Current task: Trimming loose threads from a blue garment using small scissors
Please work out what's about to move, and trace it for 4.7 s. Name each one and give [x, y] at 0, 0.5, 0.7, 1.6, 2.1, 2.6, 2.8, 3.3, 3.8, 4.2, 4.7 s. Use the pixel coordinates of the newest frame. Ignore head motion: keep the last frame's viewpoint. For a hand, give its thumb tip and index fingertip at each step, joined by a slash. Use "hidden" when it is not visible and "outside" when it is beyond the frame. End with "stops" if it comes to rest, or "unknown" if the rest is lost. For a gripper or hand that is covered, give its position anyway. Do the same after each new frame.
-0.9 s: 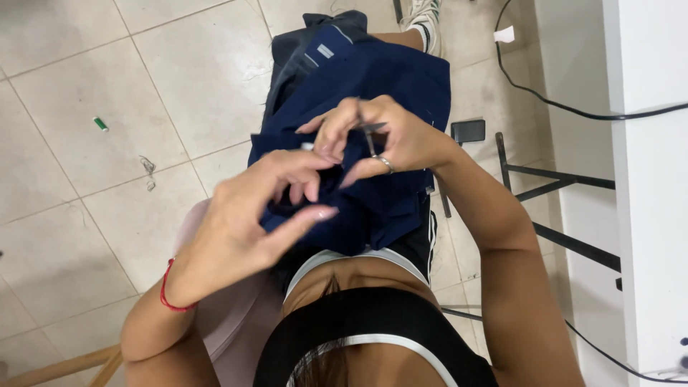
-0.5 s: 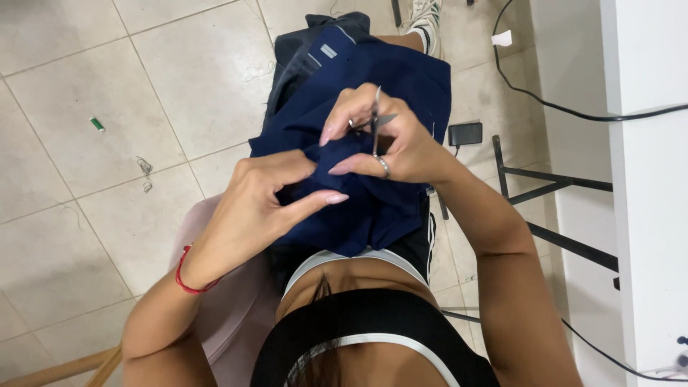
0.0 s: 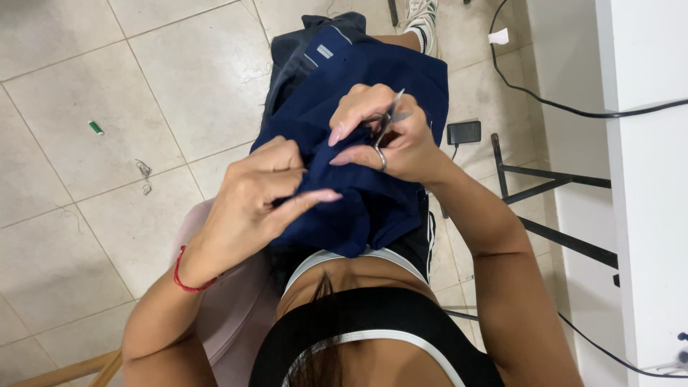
small metal scissors: [386, 125] [347, 121] [419, 156] [376, 210] [371, 207] [373, 210] [373, 209] [369, 206] stops
left hand: [333, 198]/[288, 209] [327, 194]/[333, 191] [322, 190]/[324, 189] [326, 197]/[321, 194] [330, 198]/[326, 194] [334, 206]/[311, 203] [335, 204]/[323, 199] [340, 209]/[322, 207] [342, 209]/[326, 206] [345, 214]/[315, 211] [344, 217]/[325, 211]
right hand: [329, 164]/[337, 137] [319, 161]/[311, 92] [388, 232]/[355, 150] [378, 263]/[350, 231] [355, 252]/[359, 226] [360, 256]/[365, 229] [356, 253]/[377, 222] [355, 251]/[372, 229] [354, 250]/[372, 231] [358, 255]/[371, 235] [356, 255]/[371, 236]

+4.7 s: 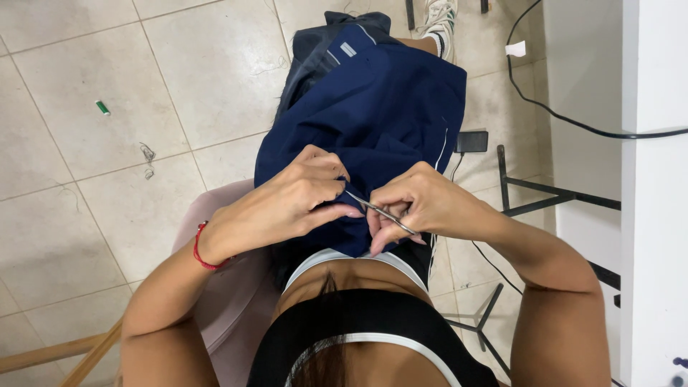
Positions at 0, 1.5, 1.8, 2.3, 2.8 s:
small metal scissors: [382, 213] [644, 109] hidden hidden hidden
navy blue garment: [369, 138] [428, 209] [408, 172] [387, 150] [388, 140]
navy blue fabric piece: hidden [615, 38] [560, 56] hidden hidden
left hand: [358, 218]/[338, 210] [490, 175]/[513, 1] [430, 112]/[443, 105] [399, 165]/[413, 157] [413, 187]/[415, 183]
right hand: [367, 256]/[383, 239] [505, 102]/[538, 79] [561, 92]/[597, 70] [511, 102]/[531, 85] [518, 134]/[537, 121]

